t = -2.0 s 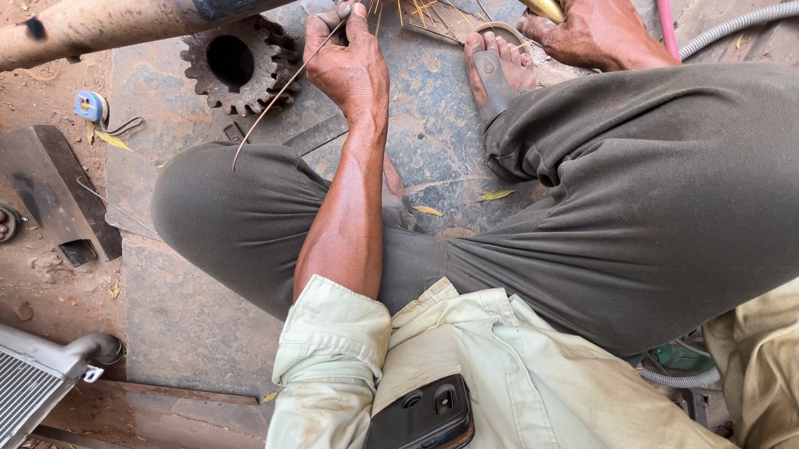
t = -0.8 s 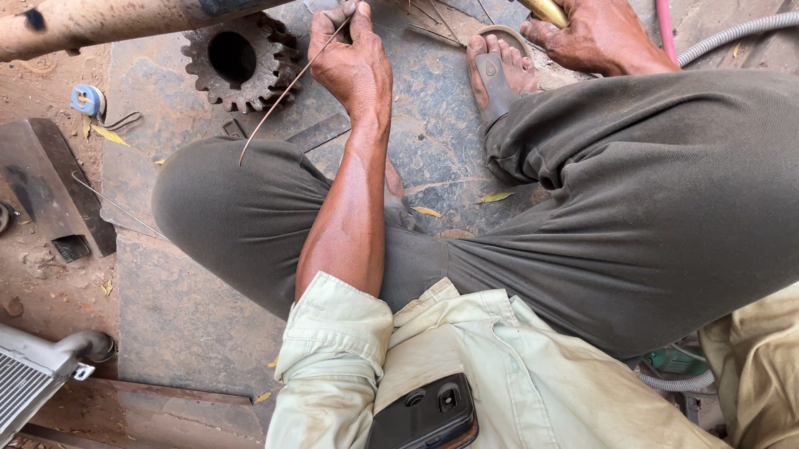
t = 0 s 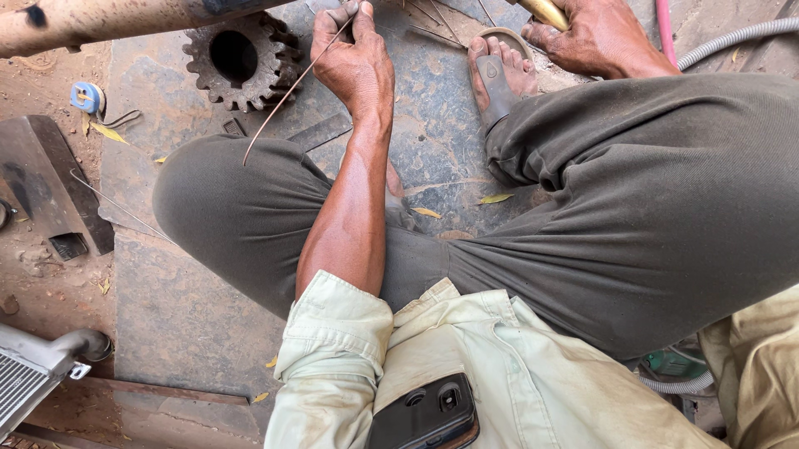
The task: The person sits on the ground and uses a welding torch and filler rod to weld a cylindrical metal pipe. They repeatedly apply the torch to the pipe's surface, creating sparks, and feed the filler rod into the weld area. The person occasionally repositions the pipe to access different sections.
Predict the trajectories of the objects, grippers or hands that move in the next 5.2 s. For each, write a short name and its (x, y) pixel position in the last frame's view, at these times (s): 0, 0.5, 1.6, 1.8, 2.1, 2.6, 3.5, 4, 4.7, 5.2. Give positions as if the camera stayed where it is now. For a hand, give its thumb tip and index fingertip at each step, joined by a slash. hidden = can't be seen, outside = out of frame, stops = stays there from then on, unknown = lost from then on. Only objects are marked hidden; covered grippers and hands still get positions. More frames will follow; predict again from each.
brass gas welding torch: (547, 12) (545, 13) (548, 13) (547, 13) (548, 13) (547, 15) (548, 14) (548, 14) (551, 11) (595, 21)
thin copper-colored filler rod: (300, 77) (299, 78) (301, 77) (301, 78) (302, 77) (303, 76) (304, 76) (304, 76) (118, 122) outside
left hand: (362, 5)/(360, 9) (362, 5)/(360, 9) (363, 5)/(363, 10) (363, 5)/(363, 10) (363, 5)/(361, 7) (365, 4)/(363, 8) (365, 5)/(363, 5) (367, 5)/(365, 6) outside/(331, 4) (8, 65)/(35, 80)

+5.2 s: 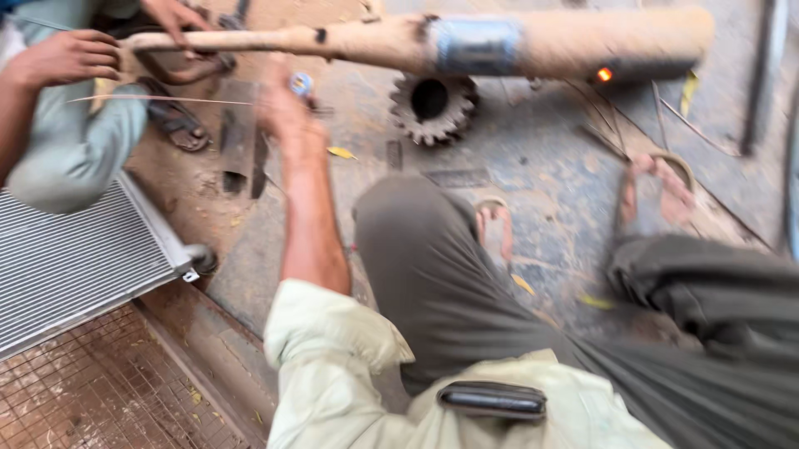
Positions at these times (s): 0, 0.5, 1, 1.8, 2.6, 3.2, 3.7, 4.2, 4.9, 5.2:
rusty metal exhaust pipe: (481, 45) (467, 53) outside (466, 19) (475, 43) outside stops
brass gas welding torch: (778, 179) outside outside outside outside (766, 181) (719, 221) (728, 237) (729, 226) (728, 228)
thin copper-colored filler rod: (206, 101) (278, 63) (332, 34) (344, 43) (354, 65) (396, 37) outside (469, 2) stops
left hand: (271, 49)/(278, 62) (306, 32)/(313, 31) outside outside outside/(354, 9) outside (539, 25)/(525, 18) (576, 44)/(568, 37) stops

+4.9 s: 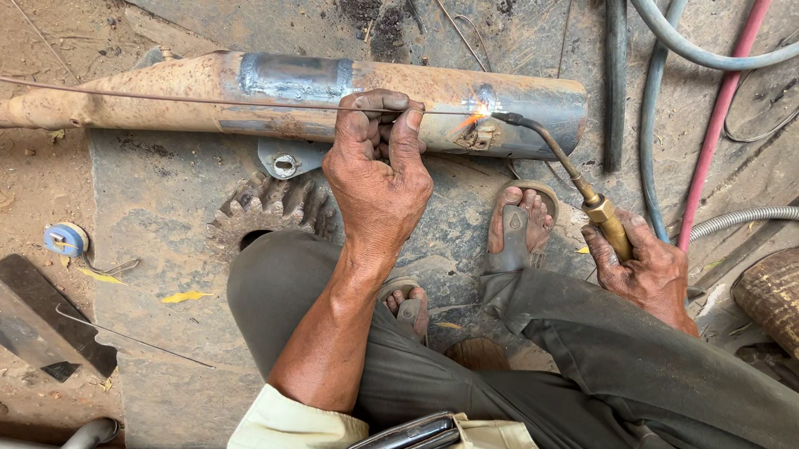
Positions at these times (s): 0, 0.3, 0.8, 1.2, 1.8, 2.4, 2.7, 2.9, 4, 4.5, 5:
thin copper-colored filler rod: (256, 102) (256, 104) (260, 102) (261, 103) (258, 110) (257, 113) (259, 114) (258, 114) (251, 122) stops

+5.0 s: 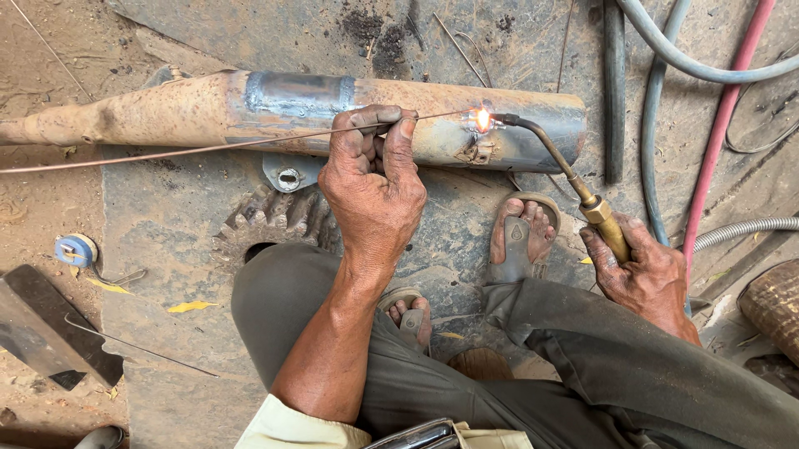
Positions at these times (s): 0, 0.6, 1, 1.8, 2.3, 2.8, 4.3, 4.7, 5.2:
thin copper-colored filler rod: (256, 142) (254, 147) (255, 149) (254, 154) (254, 141) (252, 144) (244, 143) (247, 143) (245, 155)
left hand: (409, 121)/(395, 113) (406, 126)/(394, 118) (406, 127)/(393, 116) (403, 128)/(393, 118) (408, 134)/(395, 123) (410, 132)/(397, 122) (415, 139)/(403, 129) (414, 138)/(401, 128) (403, 135)/(392, 128)
right hand: (586, 238)/(606, 213) (583, 238)/(603, 213) (583, 237)/(602, 211) (582, 236)/(600, 214) (582, 237)/(599, 213) (587, 236)/(603, 214) (583, 250)/(599, 230) (579, 250)/(594, 227) (578, 249)/(593, 226)

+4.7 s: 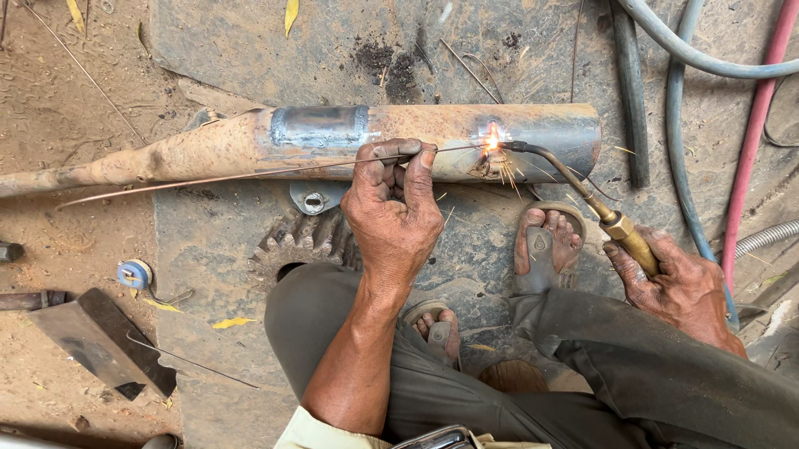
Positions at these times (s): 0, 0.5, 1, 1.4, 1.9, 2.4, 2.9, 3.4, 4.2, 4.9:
brass gas welding torch: (618, 227) (616, 225) (683, 193) (696, 207) (683, 152) (681, 117) (714, 129) (706, 210) (737, 178) (795, 153)
thin copper-colored filler rod: (275, 172) (275, 186) (319, 236) (99, 375) outside outside (393, 418) (358, 383) stops
small flat metal strip: hidden hidden hidden hidden hidden hidden hidden hidden (465, 99) (260, 37)
left hand: (428, 156)/(416, 147) (418, 154)/(407, 148) (362, 141)/(349, 135) (99, 323)/(71, 318) outside outside (315, 226)/(316, 220) (399, 205)/(400, 205) (482, 120)/(470, 116) (294, 11)/(306, 56)
right hand: (613, 256)/(628, 232) (610, 256)/(626, 231) (657, 221)/(665, 212) (659, 231)/(671, 222) (660, 189)/(669, 176) (701, 135)/(717, 121) (636, 141)/(654, 125) (662, 224)/(683, 215) (685, 201)/(703, 191) (721, 192)/(718, 184)

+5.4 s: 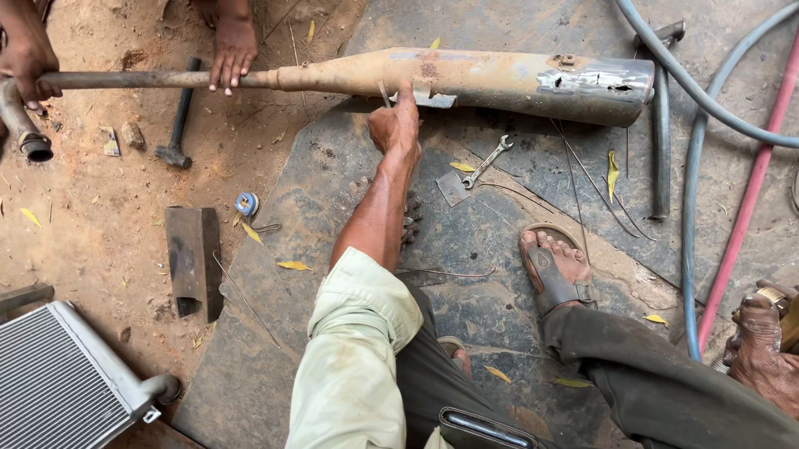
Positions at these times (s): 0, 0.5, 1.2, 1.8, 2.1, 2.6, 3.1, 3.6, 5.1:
rusty metal exhaust pipe: (443, 77) (374, 135) (411, 176) stops
brass gas welding torch: (777, 303) (770, 298) (704, 237) (656, 235) (657, 234) (688, 228) (689, 233) (626, 257) (608, 238)
small flat metal strip: (385, 96) (313, 134) (473, 223) (477, 207) (473, 203) (517, 203) (452, 191) (451, 167) (444, 171)
left hand: (408, 81)/(404, 117) (332, 141)/(327, 149) (466, 245)/(467, 242) (470, 229)/(476, 229) (473, 223)/(479, 225) (529, 220)/(534, 218) (428, 184)/(419, 171) (416, 153)/(417, 150) (410, 154)/(401, 152)
right hand: (716, 294)/(720, 288) (729, 301)/(732, 292) (677, 266)/(685, 268) (634, 261)/(648, 259) (635, 262)/(648, 258) (664, 257)/(674, 256) (664, 261)/(676, 262) (625, 289)/(641, 276) (612, 265)/(630, 255)

